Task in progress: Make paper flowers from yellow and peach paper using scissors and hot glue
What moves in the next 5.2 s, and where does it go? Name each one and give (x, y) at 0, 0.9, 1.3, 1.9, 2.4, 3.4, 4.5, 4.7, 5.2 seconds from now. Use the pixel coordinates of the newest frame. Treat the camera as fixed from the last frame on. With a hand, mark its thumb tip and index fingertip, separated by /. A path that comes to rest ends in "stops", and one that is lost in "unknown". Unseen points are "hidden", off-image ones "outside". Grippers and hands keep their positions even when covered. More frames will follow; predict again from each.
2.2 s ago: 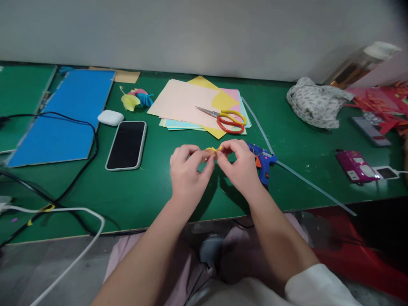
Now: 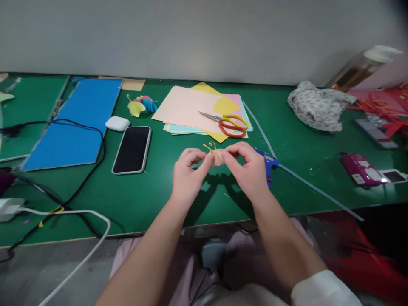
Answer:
left hand: (212, 156)/(210, 162) (214, 157)/(213, 161) (215, 158)/(214, 162) (209, 157)/(206, 162) (213, 159)/(207, 165) (209, 162)/(206, 171) stops
right hand: (224, 153)/(225, 158) (222, 154)/(218, 154) (226, 152)/(221, 153) (262, 154)/(265, 168) (260, 171)/(270, 179) (253, 174)/(262, 174) (251, 175)/(261, 174) (254, 174)/(264, 174) (250, 176)/(260, 175)

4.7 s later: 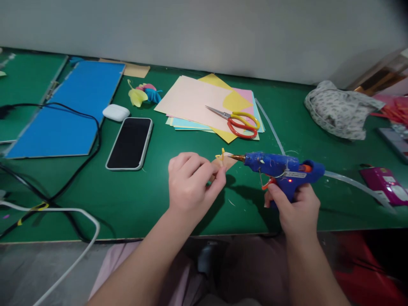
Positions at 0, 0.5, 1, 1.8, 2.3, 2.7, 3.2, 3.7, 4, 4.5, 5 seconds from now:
blue hot glue gun: (286, 170) (278, 171) (283, 171) (288, 170) (277, 172) (280, 170) (284, 169) (277, 172) (280, 170) stops
right hand: (267, 184)/(279, 184) (262, 185)/(273, 185) (265, 184)/(277, 186) (268, 183)/(280, 185) (260, 185)/(270, 183) (262, 184)/(273, 184) (267, 182)/(278, 185) (261, 185)/(270, 182) (264, 183)/(274, 182) (267, 182)/(278, 184) (269, 181)/(275, 182)

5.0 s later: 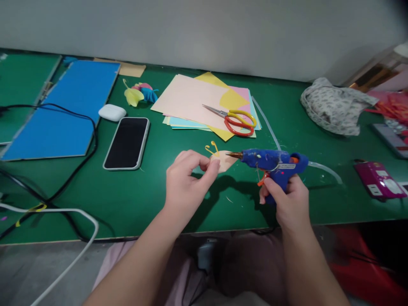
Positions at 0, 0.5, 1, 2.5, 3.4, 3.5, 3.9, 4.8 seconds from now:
peach and yellow paper flower: (223, 160) (222, 161) (221, 157) (193, 157) (192, 146) (187, 145) stops
blue hot glue gun: (277, 165) (273, 165) (282, 157) (276, 164) stops
left hand: (215, 161)/(209, 174) (215, 161)/(209, 175) (212, 159)/(208, 169) (188, 154)/(193, 144) (197, 148)/(195, 141) (193, 147)/(191, 140) (187, 147)/(185, 140) (186, 136)/(180, 131)
right hand: (264, 177)/(271, 179) (264, 177)/(269, 178) (273, 170)/(274, 173) (251, 197)/(244, 197) (240, 202)/(234, 204) (240, 203)/(234, 204) (241, 204)/(235, 205) (242, 206)/(235, 207)

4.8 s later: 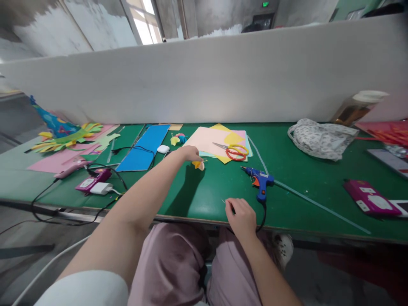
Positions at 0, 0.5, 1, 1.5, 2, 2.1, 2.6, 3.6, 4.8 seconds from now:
peach and yellow paper flower: (199, 164) (199, 165) (182, 142) (178, 142) (177, 139) (178, 140) stops
left hand: (199, 160)/(196, 157) (196, 164)/(194, 162) (182, 147)/(179, 145) (179, 146)/(174, 145) (179, 143)/(175, 142) (180, 143)/(176, 142) (209, 148)/(206, 144) (219, 156)/(215, 152) (219, 156)/(215, 153)
right hand: (229, 202)/(226, 205) (228, 204)/(225, 206) (228, 205)/(224, 207) (227, 205)/(223, 206) (226, 204)/(223, 205) (227, 204)/(223, 205) (236, 202)/(232, 202) (267, 199)/(265, 190) (232, 152)/(232, 149)

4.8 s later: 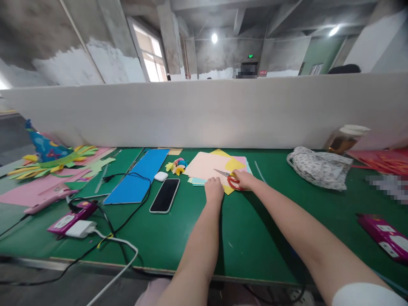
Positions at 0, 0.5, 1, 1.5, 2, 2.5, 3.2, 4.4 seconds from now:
red and yellow handled scissors: (231, 178) (257, 181) (286, 183) stops
stack of colored paper sheets: (215, 167) (215, 167) (215, 167) (215, 167) (216, 167) (223, 168) (222, 167) (220, 161)
left hand: (222, 185)/(218, 181) (237, 192)/(231, 180) (235, 193)/(229, 179) (228, 187)/(226, 182) (225, 182)/(222, 176) (229, 184)/(226, 178) (227, 184)/(225, 179) (221, 177)/(219, 175)

